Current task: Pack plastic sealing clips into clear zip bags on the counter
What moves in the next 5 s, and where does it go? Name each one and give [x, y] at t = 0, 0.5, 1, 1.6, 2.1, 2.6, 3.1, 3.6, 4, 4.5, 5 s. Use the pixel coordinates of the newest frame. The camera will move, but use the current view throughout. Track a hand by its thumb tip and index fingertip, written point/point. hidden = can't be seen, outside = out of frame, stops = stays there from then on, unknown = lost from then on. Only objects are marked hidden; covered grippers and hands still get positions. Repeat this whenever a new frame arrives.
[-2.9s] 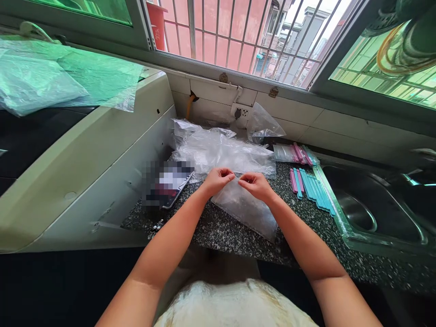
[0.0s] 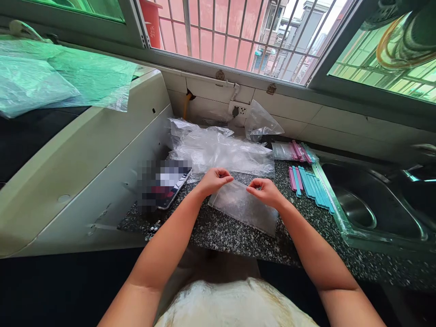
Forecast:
clear plastic zip bag: [245, 206] [242, 202] [243, 201] [242, 197] [242, 195] [242, 194] stops
left hand: [234, 178]/[231, 182] [231, 175]/[228, 178] [231, 175]/[227, 178] [229, 172]/[226, 176] [229, 171]/[225, 175] [228, 171]/[224, 174] stops
right hand: [247, 188]/[249, 193] [250, 186]/[251, 191] [250, 185]/[252, 190] [253, 185]/[254, 188] [256, 183]/[258, 187] [260, 182]/[261, 185] [260, 182]/[261, 186] [265, 181]/[267, 185] [264, 182]/[266, 185] [270, 180]/[270, 183] [269, 184]/[269, 187]

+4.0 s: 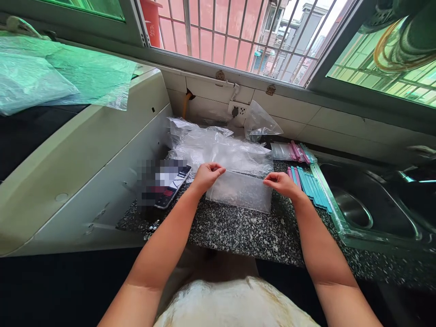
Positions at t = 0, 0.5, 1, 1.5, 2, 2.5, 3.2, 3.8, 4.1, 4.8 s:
clear plastic zip bag: [240, 191] [239, 190] [239, 192] [239, 199] [240, 200] [241, 203] [243, 206] [245, 208] [246, 209] [247, 211]
left hand: [226, 169]/[223, 172] [226, 168]/[222, 172] [226, 170]/[222, 172] [229, 172]/[226, 175] [229, 174]/[227, 177] [231, 176]/[229, 179] [234, 177]/[230, 181] [235, 179]/[232, 182] stops
right hand: [263, 182]/[265, 185] [269, 180]/[269, 183] [268, 184]/[268, 187] [257, 190]/[259, 193] [259, 193]/[261, 196] [259, 197]/[260, 199] [254, 194]/[258, 199] [251, 196]/[250, 197] [248, 193]/[253, 198] [247, 194]/[246, 195]

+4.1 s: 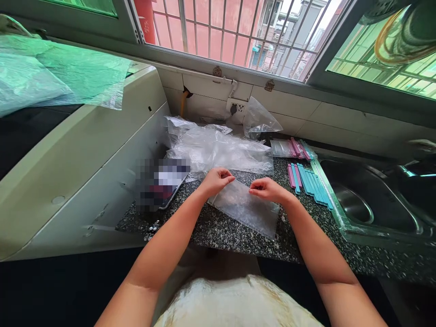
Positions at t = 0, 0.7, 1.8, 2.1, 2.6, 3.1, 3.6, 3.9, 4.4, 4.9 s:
clear plastic zip bag: [246, 207] [248, 209] [252, 204] [251, 207] [254, 216] [251, 221] [250, 228] [250, 228] [250, 221] [248, 226]
left hand: [235, 178]/[232, 181] [236, 179]/[234, 182] [236, 177]/[233, 181] [236, 178]/[233, 181] [238, 183]/[236, 186] stops
right hand: [248, 191]/[253, 196] [247, 192]/[246, 193] [253, 183]/[256, 188] [253, 187]/[255, 191] [250, 186]/[254, 191] [250, 191]/[255, 195] [248, 186]/[251, 191] [248, 186]/[252, 191] [253, 181]/[255, 186] [250, 184]/[254, 188]

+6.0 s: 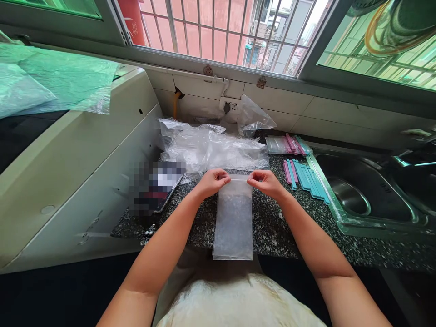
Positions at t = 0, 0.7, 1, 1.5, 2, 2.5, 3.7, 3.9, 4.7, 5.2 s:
clear plastic zip bag: [234, 217] [234, 218] [232, 211] [229, 213] [229, 216] [227, 209] [228, 207] [227, 206] [228, 205] [222, 206]
teal sealing clip: [291, 174] [291, 174] [291, 174] [291, 174] [291, 174] [291, 174] [291, 174] [293, 174] [286, 160] [247, 163]
right hand: [247, 180]/[250, 184] [246, 180]/[248, 184] [248, 176]/[251, 180] [246, 179]/[248, 181] [245, 180]/[247, 183] [247, 176]/[250, 179] [289, 184]/[296, 186] [290, 184]/[296, 186] [290, 174]/[294, 178] [259, 179]/[262, 182]

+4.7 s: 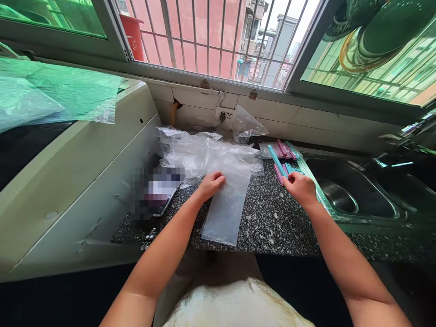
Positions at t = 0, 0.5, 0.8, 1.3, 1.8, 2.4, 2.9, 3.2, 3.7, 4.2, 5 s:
clear plastic zip bag: [226, 207] [221, 209] [219, 209] [220, 212] [222, 213] stops
teal sealing clip: [278, 163] [243, 166] [232, 175] [235, 183] stops
right hand: [283, 177]/[286, 180] [255, 181]/[258, 184] [245, 187]/[248, 189] [248, 193]/[250, 195] [248, 195]/[251, 197] [248, 197]/[251, 197] [237, 190]/[240, 190] [238, 190]/[240, 191] stops

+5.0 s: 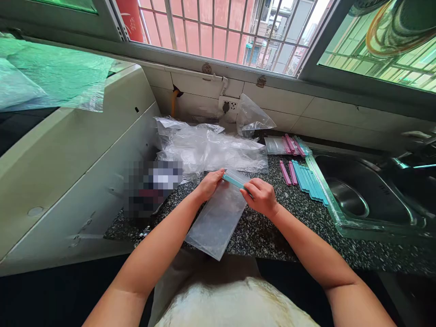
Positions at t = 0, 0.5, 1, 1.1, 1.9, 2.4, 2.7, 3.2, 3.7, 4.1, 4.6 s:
clear plastic zip bag: [218, 215] [219, 214] [220, 213] [221, 213] [221, 211] [222, 210] [221, 209] [221, 208] [220, 206] stops
teal sealing clip: [238, 183] [238, 183] [238, 182] [238, 181] [243, 179] [246, 178] [248, 178] [252, 177] [256, 177] [259, 177] [260, 176]
left hand: [228, 167]/[227, 179] [226, 168]/[226, 180] [228, 166]/[223, 180] [227, 166]/[223, 180] [225, 165]/[224, 179] [224, 165]/[221, 177] [223, 165]/[222, 176] [223, 162]/[221, 176] [220, 161]/[218, 173] [219, 160]/[218, 172] [216, 159]/[215, 171]
right hand: [242, 189]/[243, 190] [242, 188]/[243, 188] [243, 186]/[245, 185] [244, 185]/[245, 184] [253, 181]/[253, 179] [258, 179]/[258, 177] [259, 178]/[260, 177] [263, 177]/[264, 176] [267, 177]/[270, 178] [271, 177]/[274, 179] [274, 175]/[277, 176]

